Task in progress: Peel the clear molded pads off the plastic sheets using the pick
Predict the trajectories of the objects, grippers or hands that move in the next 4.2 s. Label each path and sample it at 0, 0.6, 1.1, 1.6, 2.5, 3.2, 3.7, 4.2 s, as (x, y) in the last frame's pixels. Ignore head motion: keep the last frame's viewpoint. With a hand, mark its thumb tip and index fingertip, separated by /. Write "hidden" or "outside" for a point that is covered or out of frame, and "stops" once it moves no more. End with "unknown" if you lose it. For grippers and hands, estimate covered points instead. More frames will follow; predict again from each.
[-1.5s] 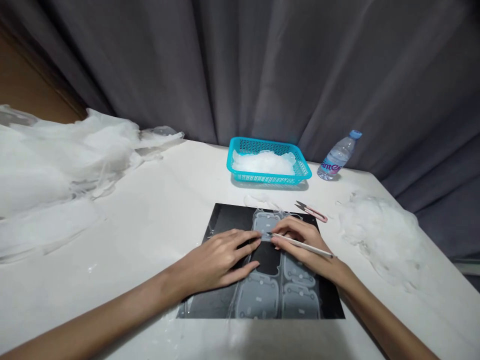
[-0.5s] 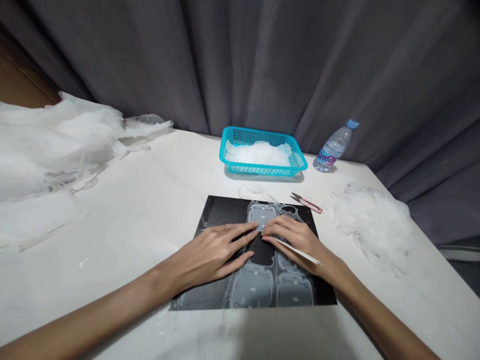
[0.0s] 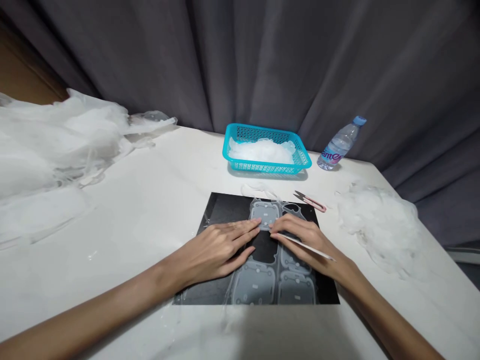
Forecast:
white pick tool: (305, 246) (301, 249) (301, 257) (292, 259) (335, 215) (313, 273) (282, 253) (281, 253)
clear molded plastic sheet: (277, 260) (277, 260) (277, 260) (277, 260) (272, 252) (267, 252) stops
clear molded pad: (265, 214) (265, 214) (265, 214) (261, 214) (289, 200) (252, 230) (246, 228) (248, 232)
left hand: (251, 249)/(261, 231) (253, 248)/(264, 234) (251, 248)/(266, 232) (252, 240)/(256, 231) (256, 227)/(252, 240) (263, 221)/(262, 227) (257, 216)/(254, 223) (260, 226)/(258, 226)
right hand: (278, 238)/(270, 238) (273, 237)/(267, 236) (273, 238)/(269, 237) (272, 236)/(263, 221) (310, 197)/(304, 202) (274, 249)/(258, 238) (270, 231)/(269, 205) (272, 226)/(273, 213)

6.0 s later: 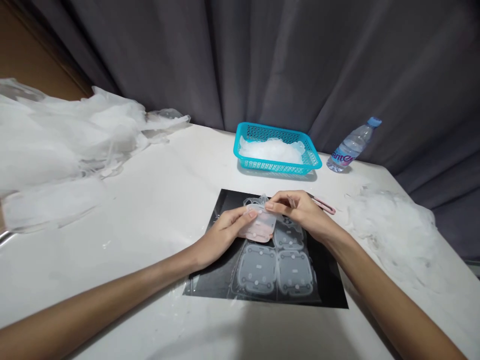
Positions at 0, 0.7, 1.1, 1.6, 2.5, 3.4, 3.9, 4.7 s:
white pick tool: (286, 200) (303, 196) (299, 214) (302, 212) (302, 246) (316, 258) (307, 258) (305, 254)
clear molded pad: (257, 223) (259, 223) (260, 222) (261, 222) (258, 221) (264, 238) stops
left hand: (259, 210)/(269, 216) (257, 211)/(271, 215) (260, 216)/(271, 214) (273, 244)/(272, 216) (268, 228)/(253, 225) (274, 244)/(269, 236) stops
right hand: (265, 205)/(268, 212) (286, 184)/(285, 190) (273, 214)/(277, 217) (274, 210)/(278, 215) (272, 232)/(277, 231) (281, 229)/(280, 240) (273, 242)/(277, 244) (277, 236)/(280, 244)

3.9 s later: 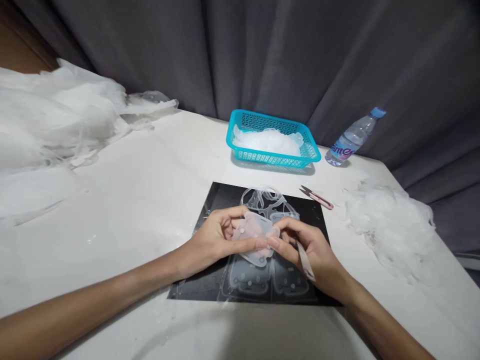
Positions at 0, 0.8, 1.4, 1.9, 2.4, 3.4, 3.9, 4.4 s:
white pick tool: (305, 260) (302, 254) (310, 253) (382, 199) (416, 203) (320, 251) (317, 248) (324, 250)
clear molded plastic sheet: (271, 257) (271, 257) (271, 257) (271, 257) (271, 257) (260, 243) stops
clear molded pad: (256, 239) (256, 237) (257, 234) (360, 196) hidden hidden hidden hidden
clear molded pad: (286, 231) (286, 231) (286, 231) (286, 231) (286, 231) (274, 217) stops
left hand: (266, 247)/(260, 235) (268, 244)/(263, 233) (268, 240)/(266, 229) (272, 277)/(277, 235) (266, 273)/(279, 226) (271, 243)/(266, 220) (275, 246)/(274, 224) (277, 247)/(276, 219)
right hand: (267, 242)/(271, 244) (273, 235)/(275, 243) (274, 235)/(279, 243) (373, 185)/(372, 187) (417, 194)/(420, 200) (286, 239)/(283, 240) (283, 237)/(278, 240) (290, 240)/(284, 240)

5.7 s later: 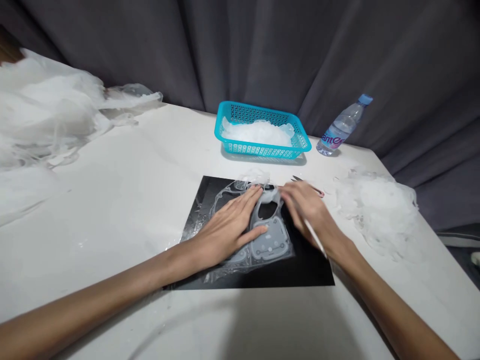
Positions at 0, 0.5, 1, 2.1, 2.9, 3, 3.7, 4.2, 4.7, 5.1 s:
white pick tool: (311, 231) (324, 253) (291, 235) (285, 219) (280, 225) (274, 220) (282, 232) (281, 231) (286, 231) (286, 232)
clear molded plastic sheet: (249, 228) (250, 238) (248, 238) (248, 238) (252, 219) (252, 218) (250, 236) stops
clear molded pad: (271, 195) (252, 216) (249, 228) (247, 218) (260, 231) (263, 240) (246, 219) (249, 219) stops
left hand: (267, 228)/(264, 191) (259, 197)/(259, 223) (261, 211)/(246, 215) (253, 206)/(243, 206) (254, 240)/(256, 249) (256, 243)/(260, 249) (241, 184)/(261, 207) (238, 180)/(264, 209) (242, 184)/(267, 212) (247, 189)/(270, 216)
right hand: (287, 197)/(277, 193) (276, 236)/(259, 225) (274, 208)/(260, 204) (260, 209)/(257, 214) (265, 208)/(263, 215) (273, 200)/(269, 206) (266, 209)/(262, 205) (265, 208)/(265, 213) (266, 206)/(263, 209) (268, 206)/(263, 206)

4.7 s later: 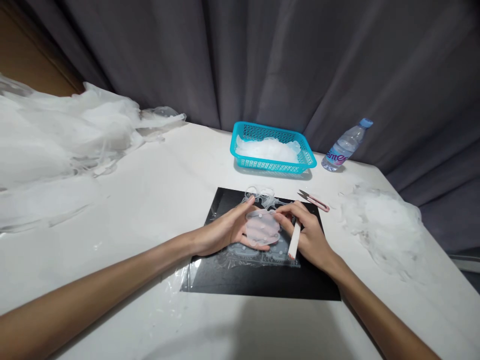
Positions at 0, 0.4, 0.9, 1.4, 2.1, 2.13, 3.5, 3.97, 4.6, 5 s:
white pick tool: (295, 240) (294, 241) (304, 239) (303, 237) (300, 243) (301, 243) (292, 237) (302, 231) (303, 234) (313, 235)
clear molded pad: (263, 227) (264, 228) (265, 227) (265, 226) (265, 226) (265, 226) (262, 207) (263, 205) (262, 212) (265, 216)
left hand: (256, 195)/(278, 221) (260, 199)/(280, 225) (260, 199)/(280, 225) (260, 198)/(280, 226) (260, 198)/(282, 227) (260, 198)/(282, 226) (257, 201)/(270, 197) (253, 193)/(271, 199) (256, 199)/(274, 211) (257, 200)/(275, 214)
right hand: (277, 216)/(274, 218) (278, 215)/(274, 215) (287, 209)/(276, 210) (291, 207)/(281, 210) (286, 211)/(277, 215) (286, 210)/(277, 215) (273, 217)/(274, 219) (282, 208)/(280, 218) (284, 208)/(282, 221) (295, 203)/(286, 219)

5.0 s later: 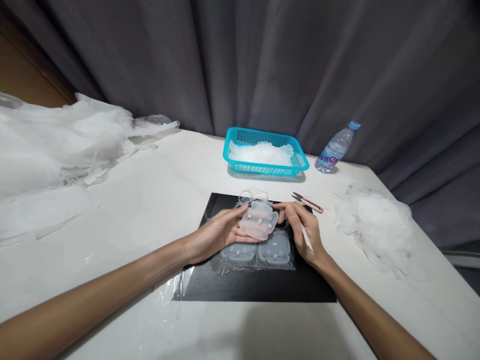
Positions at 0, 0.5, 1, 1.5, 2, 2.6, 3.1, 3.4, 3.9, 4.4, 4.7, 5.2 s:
white pick tool: (306, 238) (299, 244) (299, 248) (292, 252) (295, 253) (302, 237) (306, 234) (294, 240) (297, 209) (318, 204) (321, 255) (314, 261)
clear molded plastic sheet: (257, 242) (257, 242) (257, 242) (257, 242) (257, 242) (257, 242) (257, 242) (257, 242) (254, 240) (253, 234) (252, 222) (256, 223)
clear molded pad: (259, 221) (256, 229) (257, 235) (258, 243) (260, 243) (262, 231) (262, 232) (261, 233) (271, 192) hidden hidden hidden
left hand: (250, 205)/(269, 218) (252, 208)/(263, 230) (254, 211)/(264, 233) (250, 206)/(262, 241) (241, 197)/(266, 235) (256, 216)/(276, 229) (243, 199)/(273, 222) (245, 200)/(274, 222) (262, 231)/(272, 231) (260, 264)/(276, 251) (255, 252)/(273, 240) (261, 271)/(277, 255)
right hand: (288, 207)/(280, 223) (278, 217)/(280, 233) (272, 225)/(270, 226) (269, 228)/(263, 219) (270, 228)/(264, 223) (275, 219)/(274, 220) (297, 204)/(286, 215) (275, 217)/(273, 221) (284, 180)/(282, 185) (299, 181)/(288, 189) (284, 247)/(284, 247) (282, 254)/(280, 257)

